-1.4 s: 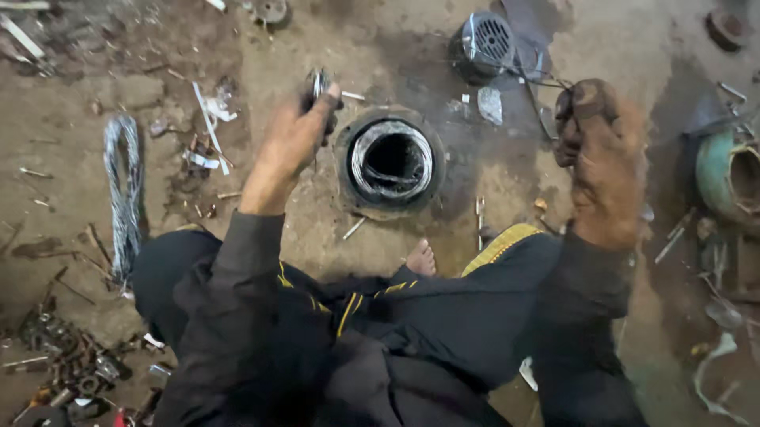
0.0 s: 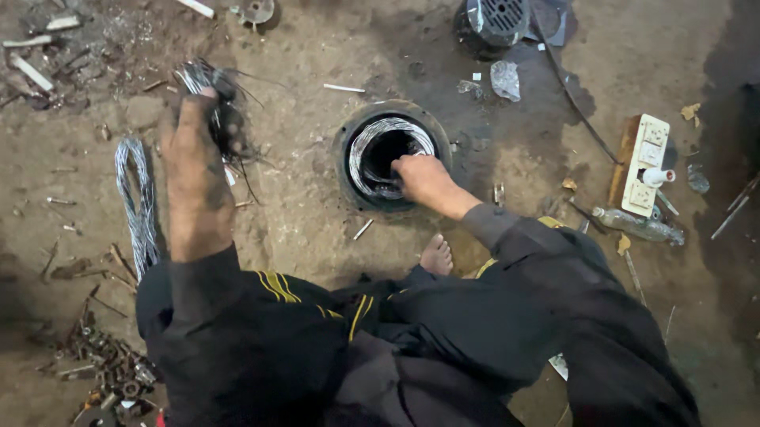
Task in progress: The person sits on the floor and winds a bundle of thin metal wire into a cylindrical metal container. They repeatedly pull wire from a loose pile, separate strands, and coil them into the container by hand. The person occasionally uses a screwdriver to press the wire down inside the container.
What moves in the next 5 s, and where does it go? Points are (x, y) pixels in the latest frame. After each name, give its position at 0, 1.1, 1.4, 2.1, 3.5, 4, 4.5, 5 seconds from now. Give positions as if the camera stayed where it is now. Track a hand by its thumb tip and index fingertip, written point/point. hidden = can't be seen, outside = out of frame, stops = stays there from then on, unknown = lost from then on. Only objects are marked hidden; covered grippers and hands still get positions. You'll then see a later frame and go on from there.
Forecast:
handful of tangled wire scraps: (209, 101) (218, 96) (229, 90) (301, 132) (188, 93) (216, 92) (216, 88) (235, 89)
left hand: (202, 95)/(218, 97) (214, 81)/(233, 84) (227, 79)/(247, 82) (275, 82)/(328, 115) (192, 75)/(200, 83) (210, 75)/(223, 83) (216, 69)/(234, 83) (235, 71)/(250, 88)
right hand: (406, 180)/(399, 171) (403, 163)/(401, 158) (409, 152)/(407, 145) (316, 129)/(305, 99) (399, 162)/(400, 147) (403, 177)/(403, 170) (409, 185)/(410, 176) (418, 187)/(419, 182)

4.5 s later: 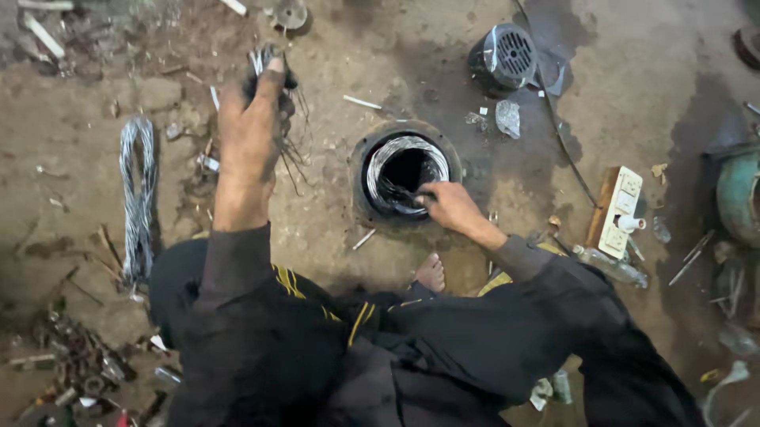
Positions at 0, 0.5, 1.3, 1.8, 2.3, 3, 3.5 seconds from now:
handful of tangled wire scraps: (268, 81) (283, 85) (271, 80) (277, 90) (279, 89) (331, 84) (322, 79)
thin metal wire strand: hidden hidden (435, 238) (432, 243) (610, 156) (371, 66) outside
left hand: (274, 64)/(285, 79) (289, 68)/(297, 87) (284, 68)/(296, 89) (287, 75)/(296, 93) (286, 75)/(293, 92) (344, 95)/(347, 99) (335, 85)/(341, 90)
right hand: (416, 201)/(416, 193) (424, 204)/(424, 200) (413, 274)/(413, 259) (419, 285)/(420, 278) (654, 183)/(615, 195) (392, 59)/(394, 58) (451, 10)/(439, 20)

